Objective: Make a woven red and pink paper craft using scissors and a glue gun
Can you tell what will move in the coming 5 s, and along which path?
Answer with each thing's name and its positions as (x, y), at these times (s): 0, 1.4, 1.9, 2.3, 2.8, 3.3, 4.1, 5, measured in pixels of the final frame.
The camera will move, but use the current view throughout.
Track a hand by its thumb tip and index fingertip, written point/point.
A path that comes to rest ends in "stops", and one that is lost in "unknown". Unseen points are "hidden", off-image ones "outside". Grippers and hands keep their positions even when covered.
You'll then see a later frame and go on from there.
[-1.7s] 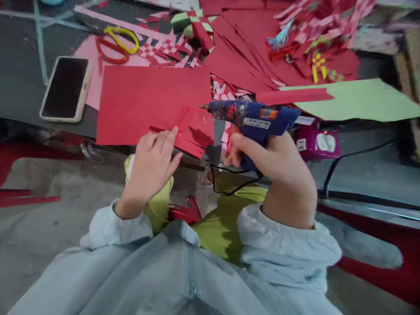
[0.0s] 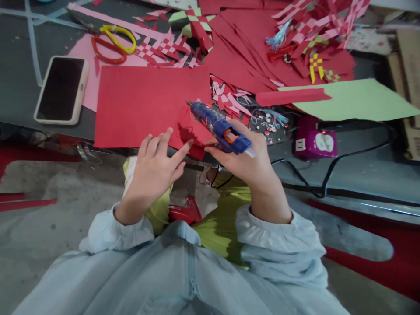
blue hot glue gun: (220, 128) (214, 133) (213, 133) (213, 132) (213, 131) (260, 95) (240, 72) (268, 64)
left hand: (180, 162)/(190, 142) (182, 165)/(179, 140) (184, 162)/(178, 135) (184, 160)/(180, 136) (185, 158)/(181, 135) (172, 143)/(157, 127) (173, 142)/(164, 114) (184, 133)/(170, 109)
right hand: (207, 150)/(213, 128) (209, 149)/(213, 140) (209, 148)/(213, 139) (209, 148)/(213, 138) (207, 147)/(213, 138) (218, 121)/(227, 119) (208, 104)/(209, 99) (216, 90)/(221, 92)

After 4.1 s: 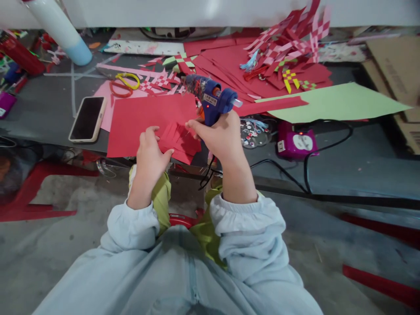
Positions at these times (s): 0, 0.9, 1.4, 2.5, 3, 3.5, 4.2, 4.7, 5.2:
blue hot glue gun: (211, 95) (225, 89) (218, 94) (224, 91) (223, 92) (223, 92) (228, 92) (213, 99) (202, 108)
woven red paper strips: (175, 140) (176, 138) (174, 142) (171, 141) (171, 141) (171, 141) (168, 144) (167, 145) (172, 147)
left hand: (169, 151)/(160, 130) (172, 143)/(162, 126) (171, 146)/(161, 127) (169, 141)/(165, 141) (158, 133)/(158, 150) (158, 133)/(157, 151) (163, 134)/(162, 142) (146, 142)/(153, 136) (165, 153)/(172, 146)
right hand: (191, 120)/(192, 116) (190, 110)/(199, 110) (186, 116)/(195, 114) (186, 119)/(196, 111) (189, 111)/(197, 113) (190, 118)/(199, 115) (195, 111)/(203, 110) (193, 123)/(199, 119) (190, 126)/(192, 114)

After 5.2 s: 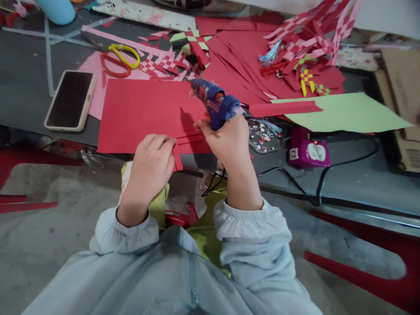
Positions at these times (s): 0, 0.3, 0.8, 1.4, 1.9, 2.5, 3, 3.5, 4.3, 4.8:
blue hot glue gun: (217, 102) (213, 105) (229, 99) (254, 123) (218, 143) (207, 144) (206, 143) (206, 143) (233, 129) (248, 120)
left hand: (170, 152)/(177, 143) (172, 155)/(180, 142) (176, 152)/(180, 135) (171, 149)/(173, 131) (171, 148)/(172, 132) (170, 148)/(171, 131) (171, 148)/(173, 132) (171, 148)/(173, 132) (171, 149)/(173, 115) (170, 151)/(175, 137)
right hand: (199, 122)/(202, 107) (201, 124)/(204, 112) (205, 118)/(202, 116) (225, 138)/(233, 151) (201, 158)/(209, 171) (195, 158)/(204, 171) (195, 159)/(205, 170) (195, 159)/(205, 171) (211, 143)/(219, 161) (219, 133)/(227, 145)

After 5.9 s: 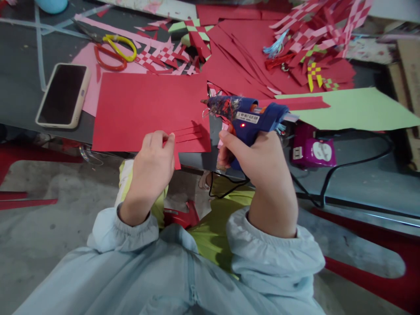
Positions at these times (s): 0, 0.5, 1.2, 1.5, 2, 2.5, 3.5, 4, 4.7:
blue hot glue gun: (247, 117) (246, 117) (242, 115) (246, 108) (245, 101) (239, 102) (237, 103) (243, 101) (238, 106)
woven red paper strips: (178, 142) (179, 141) (177, 141) (170, 142) (168, 141) (171, 141) (163, 135) (158, 131) (155, 135)
left hand: (170, 148)/(172, 137) (169, 151)/(174, 133) (167, 148)/(172, 130) (140, 137)/(143, 116) (146, 132)/(144, 127) (160, 141)/(163, 124) unknown
right hand: (217, 133)/(223, 143) (219, 133)/(222, 141) (216, 131)/(222, 137) (215, 126)/(224, 132) (213, 119)/(217, 129) (208, 120)/(216, 130) (206, 121)/(213, 132) (211, 119)/(216, 130) (205, 126)/(216, 131)

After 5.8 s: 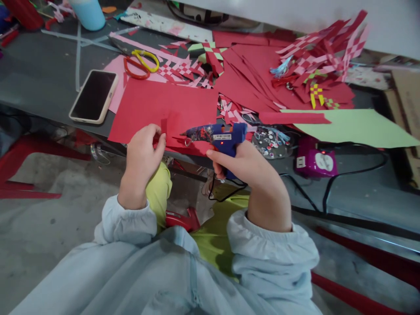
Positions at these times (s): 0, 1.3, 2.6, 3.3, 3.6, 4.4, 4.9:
blue hot glue gun: (220, 138) (200, 147) (198, 147) (199, 148) (224, 138) (236, 123) (235, 123)
left hand: (164, 137)/(163, 138) (164, 138)/(162, 140) (164, 138)/(162, 141) (164, 139)/(163, 141) (163, 138)/(163, 142) (157, 152)/(170, 150) (154, 152)/(167, 144)
right hand: (203, 154)/(218, 169) (193, 161)/(205, 177) (192, 162)/(203, 175) (195, 164)/(206, 177) (208, 154)/(221, 170) (213, 140)/(222, 146) (214, 140)/(221, 149)

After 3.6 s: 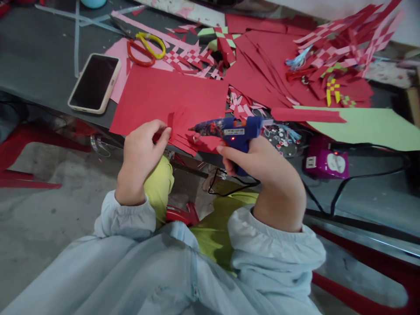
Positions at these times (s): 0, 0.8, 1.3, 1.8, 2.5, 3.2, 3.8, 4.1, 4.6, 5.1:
blue hot glue gun: (234, 133) (249, 117) (248, 117) (246, 117) (241, 125) (376, 188) (384, 188) (359, 174) (371, 172) (357, 161)
woven red paper strips: (178, 133) (179, 133) (178, 133) (178, 133) (174, 125) (240, 98) (280, 132) (281, 137) (280, 136) (274, 137)
left hand: (168, 131)/(167, 135) (160, 146)/(173, 144) (157, 146)/(171, 137) (159, 146)/(171, 141) (171, 137)/(162, 117) (227, 120)/(216, 84) (265, 144)/(254, 122) (267, 148)/(256, 127) (266, 146)/(255, 126) (262, 146)/(251, 126)
right hand: (215, 150)/(228, 168) (221, 135)/(230, 142) (222, 135)/(230, 145) (222, 135)/(229, 145) (238, 139)/(241, 132) (346, 206)/(362, 198) (371, 201)/(386, 203) (353, 188)/(373, 186) (348, 178)/(366, 183) (349, 172)/(362, 174)

